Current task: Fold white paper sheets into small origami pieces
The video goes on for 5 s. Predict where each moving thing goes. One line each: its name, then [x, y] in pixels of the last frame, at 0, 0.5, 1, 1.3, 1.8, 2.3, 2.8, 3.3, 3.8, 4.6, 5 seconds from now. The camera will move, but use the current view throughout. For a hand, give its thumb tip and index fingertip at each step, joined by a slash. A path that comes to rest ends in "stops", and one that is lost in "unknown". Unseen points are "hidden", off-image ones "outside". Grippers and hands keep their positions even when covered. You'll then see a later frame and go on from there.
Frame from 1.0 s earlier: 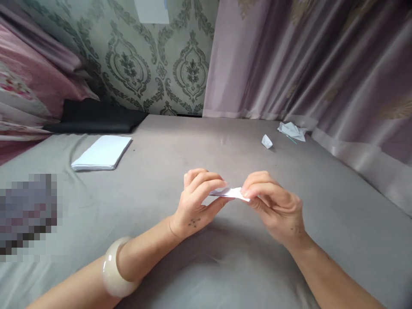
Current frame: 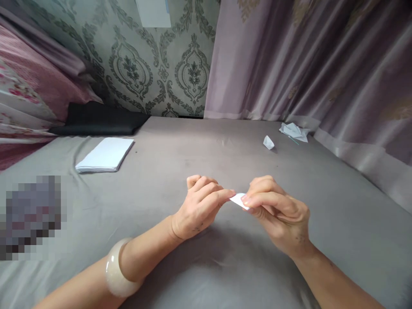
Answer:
white paper being folded into origami: [239, 200] [242, 198] [241, 194] [237, 193] [233, 195] [235, 192] [237, 204] [233, 201] [235, 206] stops
left hand: [224, 196]/[237, 195] [237, 202]/[237, 203] [238, 200]/[239, 201] [234, 194]/[231, 182] [228, 186]/[228, 186] [228, 190]/[232, 191] [231, 194]/[234, 193] [229, 187]/[231, 188] [231, 189]/[233, 191] stops
right hand: [247, 204]/[244, 210] [244, 186]/[244, 187] [242, 187]/[242, 177] [240, 188]/[237, 188] [239, 191]/[233, 190] [238, 193]/[231, 189] [240, 193]/[237, 196] [242, 197]/[230, 188] [237, 188]/[232, 187] [236, 195]/[228, 196] [236, 194]/[229, 196]

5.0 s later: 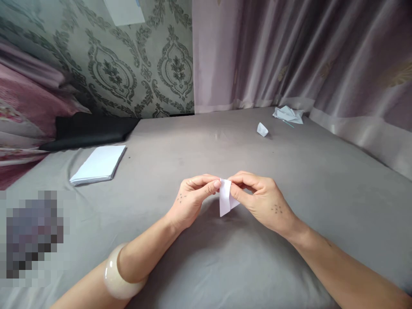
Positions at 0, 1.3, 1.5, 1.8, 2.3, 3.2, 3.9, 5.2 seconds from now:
white paper being folded into origami: [226, 197] [226, 191] [226, 191] [232, 186] [233, 186] [241, 176] [238, 176] [223, 181]
left hand: [220, 183]/[222, 185] [224, 183]/[229, 188] [224, 183]/[228, 188] [230, 189]/[235, 191] [230, 188]/[234, 185] [230, 187]/[227, 181] [229, 188]/[228, 186] [217, 170]/[220, 173]
right hand: [227, 186]/[221, 189] [228, 177]/[226, 184] [229, 175]/[228, 185] [234, 170]/[232, 176] [236, 168]/[231, 173] [247, 159]/[243, 165] [245, 163]/[240, 166] [227, 176]/[218, 171]

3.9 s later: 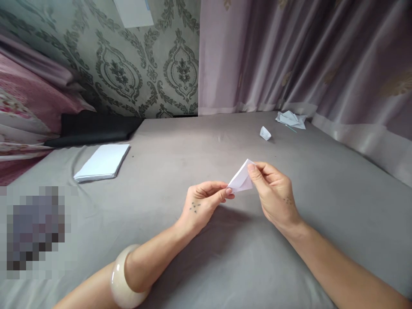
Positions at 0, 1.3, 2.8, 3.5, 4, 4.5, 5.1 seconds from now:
white paper being folded into origami: [242, 179] [228, 183] [213, 192] [215, 198] [212, 197] [214, 195] [201, 172]
left hand: [233, 190]/[231, 189] [223, 173]/[225, 176] [208, 171]/[209, 177] [209, 172]/[210, 180] [209, 172]/[207, 181] [211, 174]/[213, 180] [191, 164]/[193, 170]
right hand: [250, 167]/[244, 169] [232, 178]/[223, 174] [210, 174]/[210, 177] [210, 176]/[212, 181] [209, 176]/[207, 184] [210, 175]/[212, 182] [203, 182]/[203, 190]

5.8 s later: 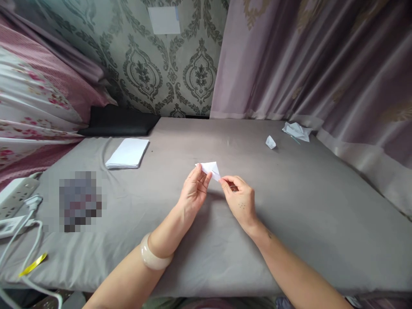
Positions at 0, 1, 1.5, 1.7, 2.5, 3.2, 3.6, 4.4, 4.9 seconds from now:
white paper being folded into origami: [210, 169] [211, 176] [211, 184] [212, 185] [219, 176] [219, 179] [221, 182] [216, 184] [218, 190]
left hand: [200, 166]/[200, 168] [200, 164]/[199, 169] [200, 168]/[200, 177] [201, 168]/[202, 177] [211, 167]/[215, 168] [215, 171]/[217, 173] [220, 173]/[222, 176] [216, 171]/[217, 176] [217, 173]/[217, 177]
right hand: [222, 181]/[220, 181] [224, 180]/[218, 178] [224, 179]/[223, 178] [222, 182]/[217, 186] [230, 177]/[227, 176] [227, 179]/[224, 181] [226, 180]/[221, 182] [216, 182]/[215, 194] [217, 184]/[217, 193]

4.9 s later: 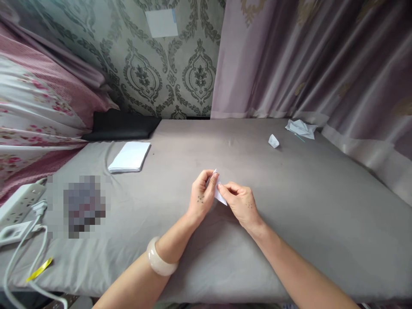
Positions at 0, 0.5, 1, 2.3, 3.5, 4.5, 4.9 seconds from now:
white paper being folded into origami: [220, 192] [213, 179] [216, 177] [225, 184] [226, 176] [225, 179] [234, 179]
left hand: [218, 175]/[219, 179] [215, 174]/[213, 176] [222, 178]/[218, 176] [229, 182]/[225, 179] [216, 172]/[220, 171] [224, 179]/[226, 171] [230, 195]/[225, 167]
right hand: [218, 186]/[218, 195] [220, 186]/[218, 184] [221, 185]/[223, 179] [229, 180]/[228, 183] [233, 178]/[232, 178] [232, 185]/[229, 183] [235, 183]/[234, 190]

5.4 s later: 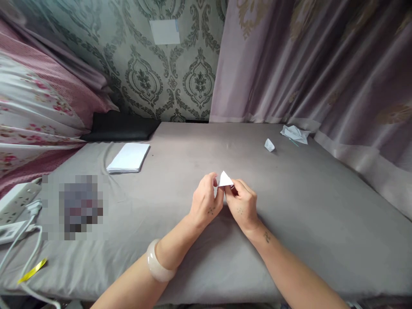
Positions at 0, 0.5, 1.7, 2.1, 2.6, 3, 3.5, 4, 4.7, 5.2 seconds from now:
white paper being folded into origami: [225, 180] [222, 184] [218, 185] [219, 184] [221, 184] [220, 186] [217, 186] [222, 192] [221, 197] [218, 200]
left hand: [220, 187]/[221, 178] [219, 189]/[220, 175] [221, 184]/[223, 176] [222, 185]/[227, 182] [223, 183]/[228, 180] [215, 183]/[225, 182] [216, 176]/[219, 180] [224, 182]/[227, 186] [225, 187]/[224, 189] [225, 186]/[219, 192]
right hand: [228, 184]/[224, 187] [229, 185]/[223, 183] [227, 188]/[223, 174] [230, 188]/[222, 173] [231, 188]/[223, 174] [232, 190]/[223, 175] [230, 193]/[223, 176] [227, 183]/[222, 187] [221, 192]/[220, 195] [219, 194]/[217, 198]

